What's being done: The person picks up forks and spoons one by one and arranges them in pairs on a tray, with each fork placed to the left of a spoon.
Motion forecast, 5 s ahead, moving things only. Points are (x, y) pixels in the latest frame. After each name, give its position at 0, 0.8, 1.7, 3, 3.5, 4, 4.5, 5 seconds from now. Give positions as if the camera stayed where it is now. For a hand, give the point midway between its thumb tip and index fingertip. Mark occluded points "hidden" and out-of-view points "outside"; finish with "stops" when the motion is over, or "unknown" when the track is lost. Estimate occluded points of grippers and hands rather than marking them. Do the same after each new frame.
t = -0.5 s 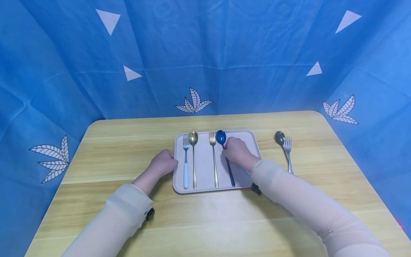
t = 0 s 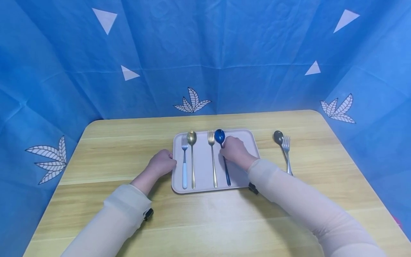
right hand: (223, 152) (222, 153) (221, 154) (238, 151) (252, 149) (266, 147) (277, 148) (285, 149)

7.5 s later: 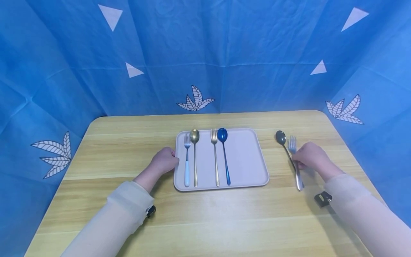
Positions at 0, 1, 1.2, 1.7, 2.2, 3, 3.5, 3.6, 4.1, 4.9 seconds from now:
all-silver fork: hidden (289, 161) (286, 160) (279, 159) (272, 160) (261, 159) (254, 158) (253, 158) (249, 158) (247, 159)

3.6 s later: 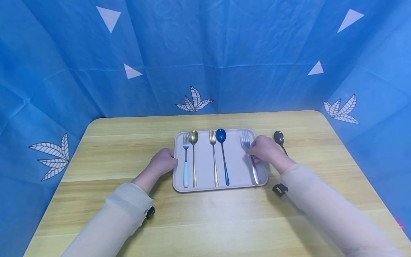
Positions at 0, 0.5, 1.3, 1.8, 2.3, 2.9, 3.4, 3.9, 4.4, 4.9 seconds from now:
all-silver fork: (252, 158) (248, 158) (246, 159) (245, 158) stops
right hand: (249, 154) (245, 154) (243, 155) (243, 155) (241, 153) (240, 154) (241, 152) (256, 151) (269, 150) (277, 150)

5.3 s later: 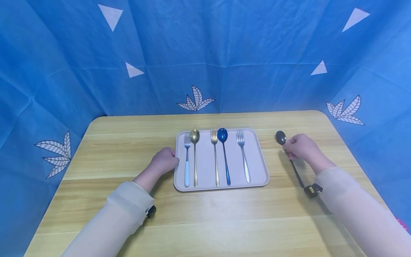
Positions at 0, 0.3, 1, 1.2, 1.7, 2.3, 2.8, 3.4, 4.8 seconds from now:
black metal spoon: (291, 160) (291, 160) (291, 160) (291, 160) (291, 159) (290, 161) (287, 162) (285, 162) (269, 158)
right hand: (283, 149) (285, 149) (284, 152) (284, 152) (284, 152) (284, 153) (282, 155) (279, 154) (263, 150)

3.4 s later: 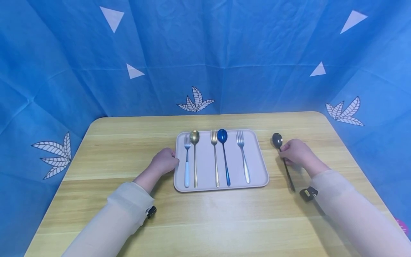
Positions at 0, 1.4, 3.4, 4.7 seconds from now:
black metal spoon: (285, 162) (269, 158) (256, 159) (254, 158)
right hand: (279, 155) (263, 151) (251, 153) (252, 151)

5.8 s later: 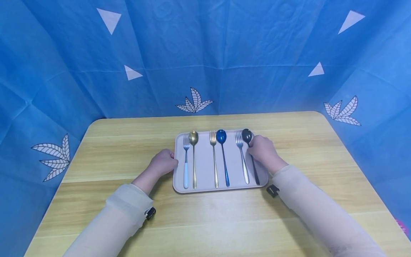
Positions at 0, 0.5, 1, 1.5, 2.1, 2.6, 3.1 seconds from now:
right hand: (251, 151) (254, 146) (259, 149) (258, 154) stops

